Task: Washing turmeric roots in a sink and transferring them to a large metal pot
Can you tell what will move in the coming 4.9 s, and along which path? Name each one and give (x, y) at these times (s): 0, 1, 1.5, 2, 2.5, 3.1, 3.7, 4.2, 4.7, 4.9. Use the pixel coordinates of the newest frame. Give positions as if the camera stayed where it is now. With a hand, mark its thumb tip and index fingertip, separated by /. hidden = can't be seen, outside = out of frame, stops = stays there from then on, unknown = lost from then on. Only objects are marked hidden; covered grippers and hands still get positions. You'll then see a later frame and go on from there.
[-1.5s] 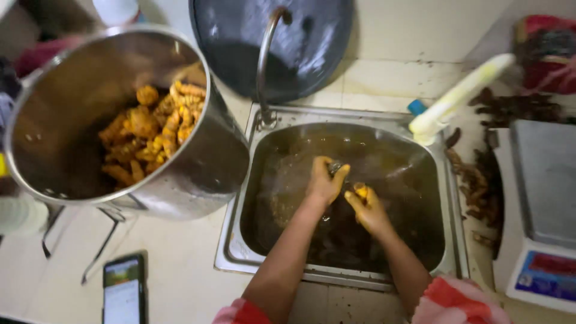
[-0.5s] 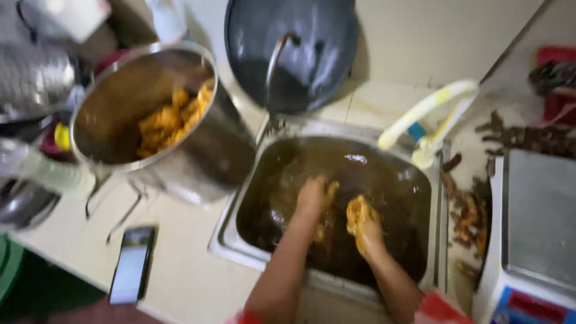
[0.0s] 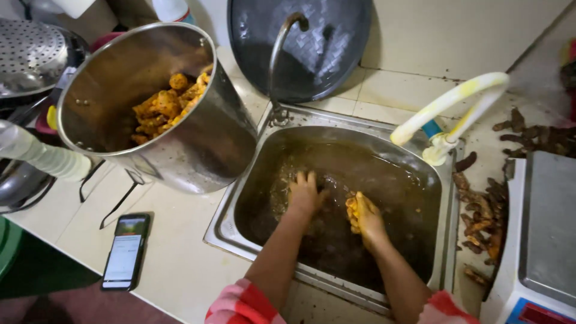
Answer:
steel wool scrubber: hidden hidden hidden hidden (338, 186) (335, 190) (332, 194) (327, 194) (323, 194) (356, 200)
orange turmeric root: (353, 212) (367, 208) (374, 205) (371, 204) (365, 208) (363, 206) (361, 203) (355, 206) stops
left hand: (326, 193)/(312, 179) (374, 191)/(368, 191) (374, 193)/(370, 192) (374, 189)/(368, 185) (347, 187)/(343, 179) (371, 198)/(363, 193) (340, 200)/(337, 188) (352, 194)/(345, 188) (330, 199)/(320, 189) (361, 201)/(355, 190)
right hand: (359, 194)/(350, 207) (370, 199)/(364, 201) (371, 198)/(364, 201) (372, 192)/(367, 203) (373, 187)/(367, 199) (362, 188)/(354, 194) (388, 193)/(360, 188) (390, 193)/(355, 190) (351, 198)/(350, 193) (360, 194)/(355, 192)

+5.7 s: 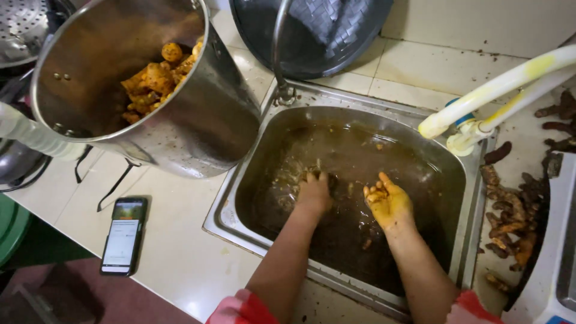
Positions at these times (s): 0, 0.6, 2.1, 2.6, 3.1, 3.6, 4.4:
steel wool scrubber: (322, 178) (352, 179) (340, 170) (352, 176) (338, 105) (333, 135) (295, 106)
orange turmeric root: (376, 192) hidden (350, 191) (354, 169) (362, 129) (353, 152) (393, 94)
left hand: (337, 197)/(327, 180) (357, 187)/(348, 174) (350, 170)/(338, 169) (364, 177)/(356, 169) (345, 104)/(343, 91) (342, 136)/(339, 126) (314, 85)/(305, 102)
right hand: (382, 181)/(380, 173) (360, 190)/(351, 198) (348, 203)/(347, 193) (350, 196)/(353, 187) (353, 142)/(353, 118) (353, 167)/(348, 149) (366, 123)/(363, 111)

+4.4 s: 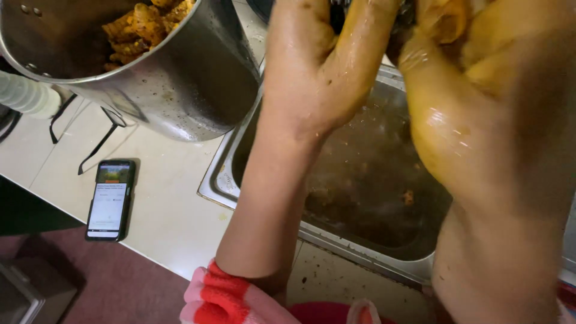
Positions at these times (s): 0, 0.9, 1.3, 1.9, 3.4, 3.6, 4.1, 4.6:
steel wool scrubber: (347, 14) (340, 153) (344, 144) (354, 143) (349, 136) (370, 143) (347, 140) (340, 132)
orange turmeric root: (445, 20) hidden hidden (366, 152) (368, 163) (366, 162) (359, 160) (343, 159)
left hand: outside/(358, 12) (352, 154)/(339, 151) (353, 142)/(340, 141) (368, 146)/(354, 136) (363, 131)/(348, 129) (384, 145)/(363, 136) (351, 121)/(340, 125) (349, 136)/(335, 125)
right hand: (404, 59)/(408, 39) (347, 178)/(349, 173) (349, 173)/(345, 163) (369, 147)/(363, 145) (381, 144)/(372, 154) (374, 148)/(367, 158) (368, 148)/(356, 150) (338, 164)/(339, 149)

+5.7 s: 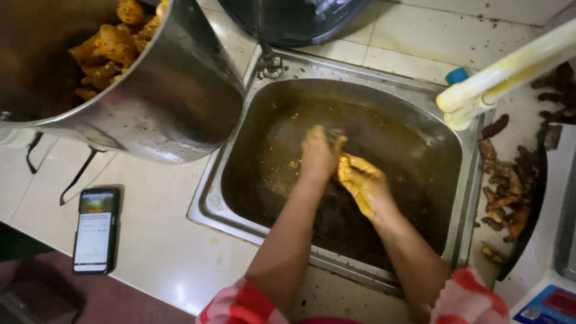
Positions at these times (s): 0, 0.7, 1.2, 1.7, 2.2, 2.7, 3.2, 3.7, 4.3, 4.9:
steel wool scrubber: (332, 139) (328, 144) (349, 154) (363, 141) (353, 148) (364, 145) (360, 144) (324, 152) (323, 171) (235, 79)
orange turmeric root: (345, 165) (359, 167) (358, 186) hidden hidden hidden hidden (360, 169) (339, 158) hidden
left hand: (341, 142)/(322, 133) (332, 151)/(327, 141) (364, 149)/(353, 153) (375, 145)/(353, 139) (367, 148)/(345, 142) (377, 151)/(356, 141) (373, 148)/(353, 141) (329, 158)/(317, 145) (340, 167)/(337, 160) (225, 55)/(220, 36)
right hand: (344, 168)/(344, 154) (363, 159)/(357, 165) (359, 157)/(353, 166) (366, 160)/(363, 174) (367, 157)/(364, 171) (364, 157)/(359, 169) (367, 160)/(363, 173) (354, 164)/(359, 160) (348, 161)/(349, 146) (360, 178)/(361, 172)

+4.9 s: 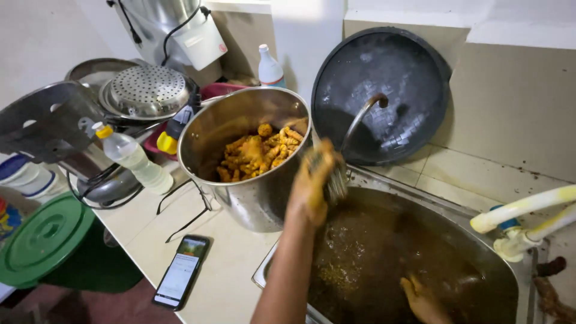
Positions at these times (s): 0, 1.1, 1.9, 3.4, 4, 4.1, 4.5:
steel wool scrubber: (331, 173) (332, 227) hidden (408, 249) (403, 246) (402, 246) (372, 252)
handful of turmeric roots: hidden (383, 303) (405, 280) (411, 280) (404, 276) (403, 275) (392, 266)
left hand: (331, 159)/(328, 147) (342, 229)/(335, 221) (401, 254)/(390, 246) (418, 254)/(404, 248) (423, 266)/(409, 257) (405, 250)/(392, 242) (376, 258)/(365, 248)
right hand: (407, 284)/(408, 278) (382, 276)/(359, 277) (401, 257)/(392, 259) (412, 260)/(401, 253) (406, 257)/(396, 261) (404, 255)/(394, 260) (403, 260)/(394, 253)

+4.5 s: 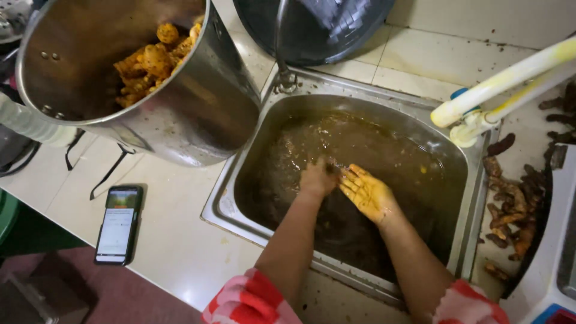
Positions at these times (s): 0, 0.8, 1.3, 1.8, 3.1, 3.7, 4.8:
steel wool scrubber: (330, 168) (343, 190) (338, 186) (332, 181) (336, 168) (376, 177) (327, 154)
handful of turmeric roots: (349, 178) (364, 188) hidden hidden hidden hidden hidden
handful of turmeric roots: hidden hidden hidden (356, 189) (361, 182) (375, 190) (362, 180)
left hand: (335, 173)/(323, 165) (343, 185)/(345, 184) (332, 179)/(325, 171) (337, 169)/(337, 176) (332, 155)/(334, 161) (378, 188)/(365, 171) (331, 158)/(314, 149)
right hand: (360, 170)/(351, 165) (372, 164)/(358, 177) (375, 166)/(371, 167) (386, 164)/(353, 181) (370, 164)/(362, 167) (371, 164)/(351, 168) (365, 171)/(355, 170)

